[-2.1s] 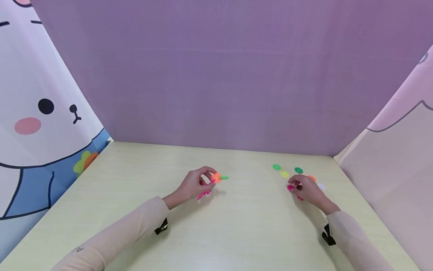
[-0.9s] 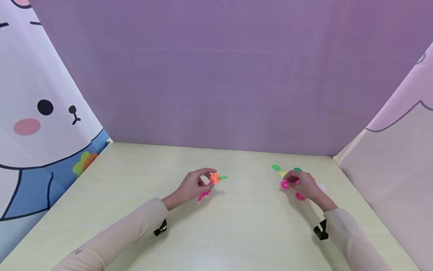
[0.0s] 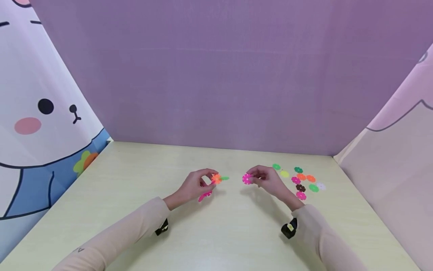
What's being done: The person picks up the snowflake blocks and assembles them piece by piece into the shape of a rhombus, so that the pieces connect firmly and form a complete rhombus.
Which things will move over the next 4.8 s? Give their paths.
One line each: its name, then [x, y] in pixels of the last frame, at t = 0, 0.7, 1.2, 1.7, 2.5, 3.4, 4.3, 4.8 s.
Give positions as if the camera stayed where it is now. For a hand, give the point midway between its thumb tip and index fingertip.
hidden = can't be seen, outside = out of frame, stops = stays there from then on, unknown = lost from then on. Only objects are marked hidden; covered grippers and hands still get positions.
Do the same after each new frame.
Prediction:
pink snowflake block: [248, 178] [234, 178] [233, 178] stops
right hand: [249, 177] [235, 176] [232, 176] stops

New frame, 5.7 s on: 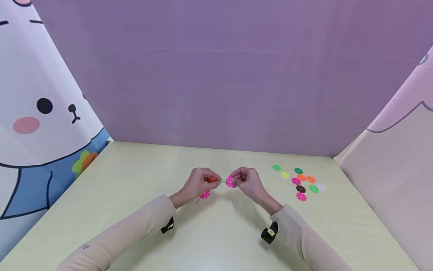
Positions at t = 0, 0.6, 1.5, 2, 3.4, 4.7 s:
pink snowflake block: [301, 196] [301, 196] [301, 196] hidden [300, 195] [263, 182]
right hand: [232, 180] [230, 181] [248, 178] [277, 183] [299, 197] [263, 183]

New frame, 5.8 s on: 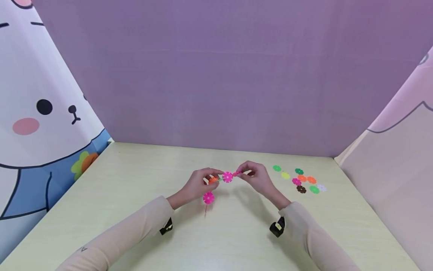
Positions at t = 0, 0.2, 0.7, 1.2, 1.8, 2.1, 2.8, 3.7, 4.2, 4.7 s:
green snowflake block: [221, 178] [220, 179] [217, 178] [218, 179] [218, 180] [218, 181] [214, 181] [215, 180] [213, 181] [212, 184]
pink snowflake block: [228, 177] [227, 178] [226, 177] [226, 178] [225, 179] [225, 179] [222, 178] [222, 177] [220, 177] [219, 180]
pink snowflake block: [237, 174] [236, 175] [233, 174] [233, 175] [233, 176] [233, 176] [229, 173] [229, 172] [228, 173] [226, 175]
right hand: [236, 174] [234, 174] [233, 173] [232, 174] [230, 175] [231, 175] [253, 174] [285, 173] [284, 178] [286, 180]

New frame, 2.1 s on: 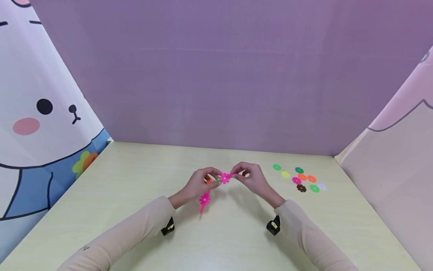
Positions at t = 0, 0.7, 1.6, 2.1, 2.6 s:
right hand: [231, 175] [253, 173] [285, 172] [284, 176] [286, 179]

